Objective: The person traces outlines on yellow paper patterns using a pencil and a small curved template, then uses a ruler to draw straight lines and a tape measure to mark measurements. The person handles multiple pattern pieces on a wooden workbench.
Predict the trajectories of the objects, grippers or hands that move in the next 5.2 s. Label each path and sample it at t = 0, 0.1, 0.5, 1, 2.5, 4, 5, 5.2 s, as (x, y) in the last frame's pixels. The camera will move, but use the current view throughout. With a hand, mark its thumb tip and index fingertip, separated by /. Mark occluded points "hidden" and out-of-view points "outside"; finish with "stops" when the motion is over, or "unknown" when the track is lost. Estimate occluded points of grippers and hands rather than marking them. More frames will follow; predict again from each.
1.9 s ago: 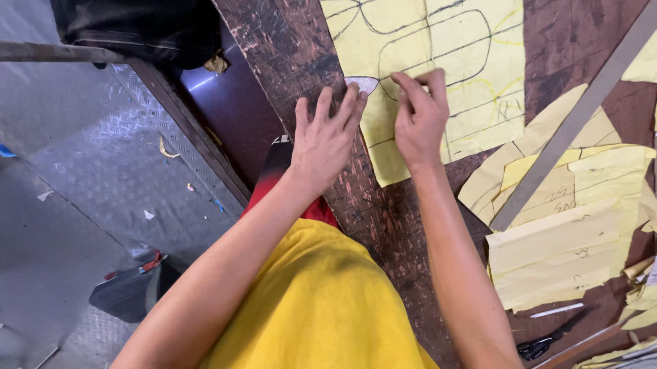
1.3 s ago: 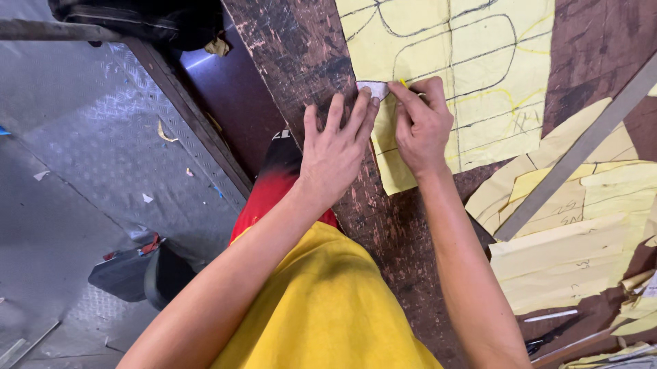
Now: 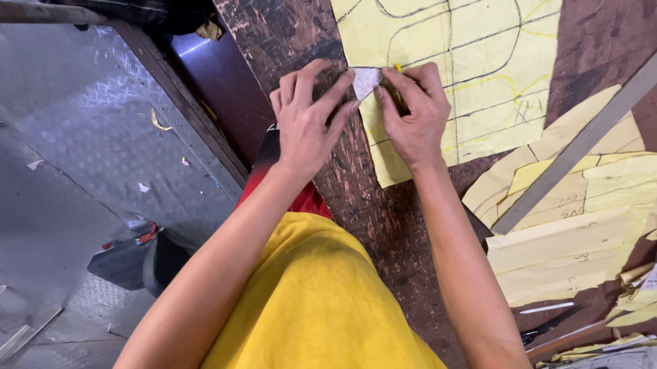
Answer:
small white triangular template: (365, 81) (365, 79) (364, 78) (362, 78) (356, 51) (364, 51) (368, 62) (370, 62)
short yellow marking pencil: (398, 69) (398, 67) (419, 54) hidden (376, 47) (387, 52) (388, 61) (388, 63)
left hand: (354, 104)/(348, 73) (355, 101)/(349, 74) (354, 99)/(349, 72) (352, 95)/(347, 70) (355, 111)/(359, 60) (359, 113)/(364, 61) (359, 110)/(366, 63) (362, 109)/(370, 66)
right hand: (379, 89)/(387, 69) (379, 88)/(386, 69) (397, 80)/(405, 58) (405, 72)/(403, 62) (384, 52)/(381, 43) (393, 58)/(394, 51) (402, 74)/(398, 61) (379, 79)/(385, 62)

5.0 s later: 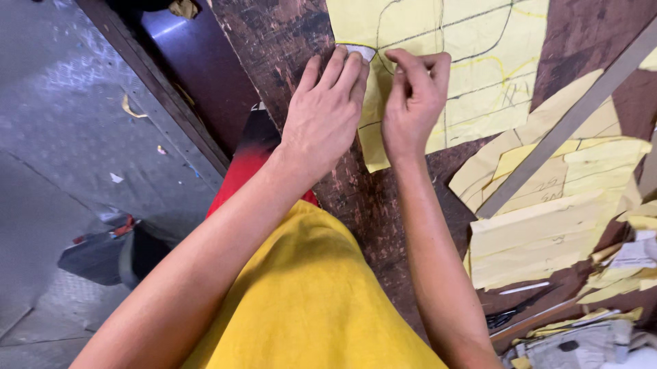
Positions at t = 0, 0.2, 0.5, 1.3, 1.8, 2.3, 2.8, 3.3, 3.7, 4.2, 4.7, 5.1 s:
small white triangular template: (359, 52) (365, 58) (360, 84) (358, 61) (357, 64) (354, 67) (357, 68) (358, 67) (357, 66) (363, 66) (372, 60) (390, 54)
short yellow marking pencil: (380, 51) (380, 53) (380, 61) (373, 55) (366, 59) (367, 58) (357, 84) (370, 52) (352, 76) (364, 78) hidden hidden
left hand: (352, 103)/(357, 54) (355, 103)/(361, 56) (338, 64)/(360, 50) (331, 47)/(360, 51) (332, 45)/(357, 50) (334, 47)/(359, 50) (335, 44)/(362, 46) (331, 42)/(359, 49) (333, 42)/(360, 47) (334, 44)/(361, 49) (341, 40)/(370, 44) (343, 26)/(380, 32)
right hand: (396, 63)/(391, 50) (372, 70)/(377, 52) (373, 77)/(375, 50) (376, 69)/(381, 56) (366, 72)/(366, 67) (366, 74)/(369, 69) (359, 91)/(363, 85) (371, 65)/(374, 59) (357, 84)/(359, 77) (367, 86)/(372, 81) (377, 105)/(380, 101) (424, 144)/(424, 138)

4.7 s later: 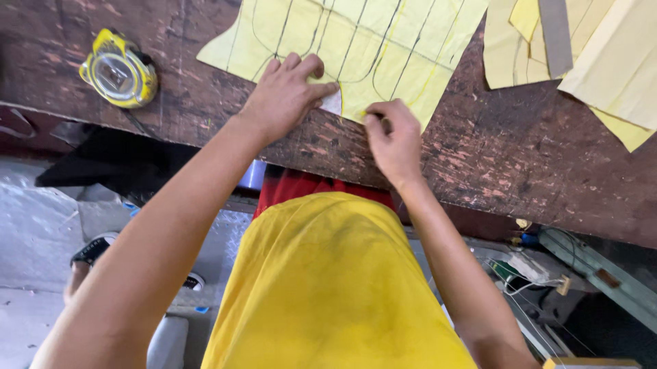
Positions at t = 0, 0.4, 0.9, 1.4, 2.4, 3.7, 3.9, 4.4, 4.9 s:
small white triangular template: (331, 103) (337, 89) (344, 83) (440, 130) hidden (473, 76) stops
short yellow marking pencil: hidden hidden hidden hidden hidden (403, 54) (373, 76) (433, 101) (411, 102)
yellow paper pattern with oval outlines: (354, 29) (354, 29) (349, 5) (367, 10) (389, 43) outside (314, 7) (316, 17) (324, 3)
left hand: (317, 103)/(336, 87) (310, 97)/(333, 77) (336, 101)/(321, 70) (413, 142)/(394, 119) (369, 152)/(360, 132) (274, 8)/outside (257, 16)/outside (273, 11)/outside (320, 66)/(318, 1)
right hand: (372, 116)/(371, 112) (442, 105)/(438, 100) (423, 92)/(445, 57) (439, 120)/(436, 114) (477, 100)/(482, 81) (365, 94)/(395, 50) (340, 110)/(368, 69) (401, 115)/(426, 94) (377, 122)/(405, 100)

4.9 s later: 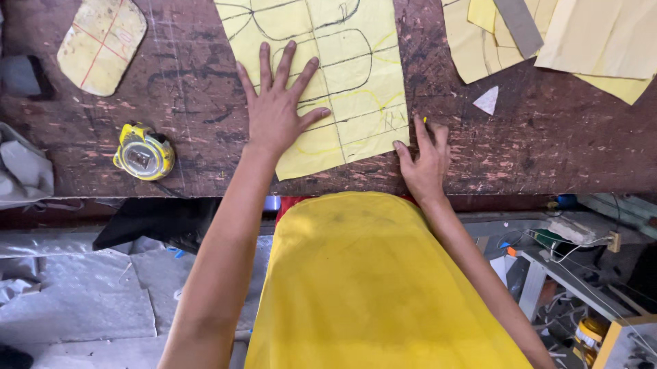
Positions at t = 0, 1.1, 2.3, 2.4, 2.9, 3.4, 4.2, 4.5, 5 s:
short yellow marking pencil: (425, 120) (420, 38) outside outside outside (340, 2) (418, 14) outside hidden
yellow paper pattern with oval outlines: (320, 64) (290, 36) outside outside outside outside hidden hidden outside
long gray ruler: (519, 23) (519, 23) (519, 23) (519, 23) (519, 23) (519, 23) (519, 23) outside outside
left hand: (330, 116)/(315, 62) (271, 61)/(233, 23) outside outside outside outside (361, 18)/outside outside outside
right hand: (396, 147)/(419, 120) (375, 65)/(407, 42) outside outside outside (328, 15)/(336, 2) (408, 37)/(413, 26) (528, 23)/outside (546, 28)/(542, 33)

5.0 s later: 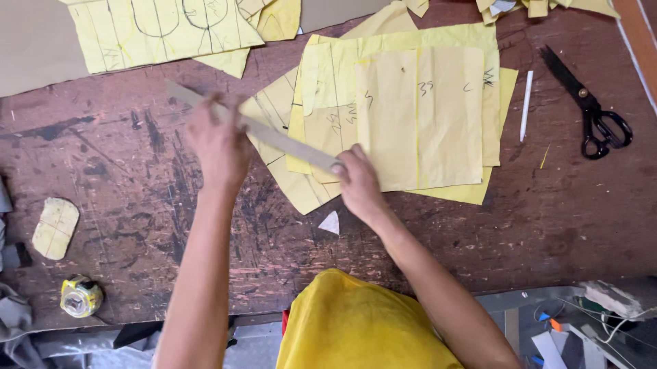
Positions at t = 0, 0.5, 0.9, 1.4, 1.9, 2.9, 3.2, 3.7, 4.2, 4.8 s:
long gray ruler: (257, 129) (470, 54) (478, 57) (478, 36) (441, 43) (205, 186) (209, 192) (218, 199) (208, 193) (219, 202)
pale yellow squarish paper pattern: (421, 119) (410, 103) (398, 106) (224, 195) (162, 210) (168, 209) (171, 213) stops
left hand: (236, 130)/(237, 108) (369, 129)/(336, 98) (350, 130)/(339, 109) (182, 196)/(171, 161) (188, 187)/(162, 169) (176, 178)/(153, 158) (189, 179)/(166, 160) (192, 181)/(169, 162) stops
right hand: (336, 164)/(338, 166) (503, 140)/(503, 137) (512, 143)/(522, 141) (502, 135)/(516, 128) (431, 171)/(450, 163) (255, 257)/(264, 239) (256, 260)/(264, 237) (263, 264)/(266, 243) stops

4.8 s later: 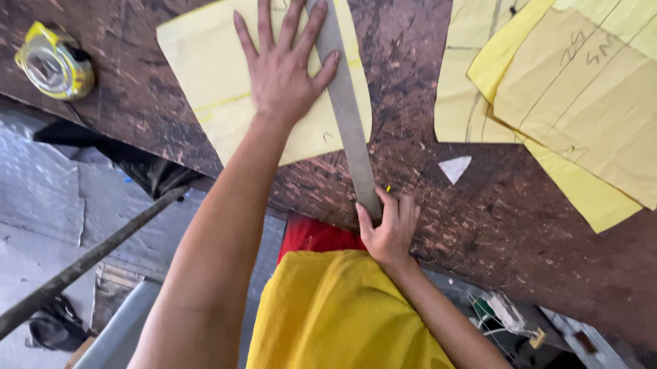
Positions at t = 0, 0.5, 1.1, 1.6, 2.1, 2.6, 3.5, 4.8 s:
short yellow marking pencil: (388, 189) (390, 181) (380, 162) (380, 162) (382, 165) (382, 160) (347, 17) (335, 25)
long gray ruler: (342, 97) (340, 99) (337, 92) (338, 95) (341, 97) (339, 96) (341, 87) (333, 71)
left hand: (336, 54)/(320, 3) (334, 54)/(319, 1) (331, 53)/outside (332, 52)/(316, 1) (334, 52)/outside (332, 54)/(315, 3) (334, 99)/(318, 1) (332, 98)/outside
right hand: (359, 208)/(379, 191) (369, 193)/(380, 182) (363, 180)/(370, 162) (362, 181)/(369, 163) (364, 181)/(371, 164) (365, 180)/(371, 162) (357, 23)/(354, 11) (343, 33)/(341, 23)

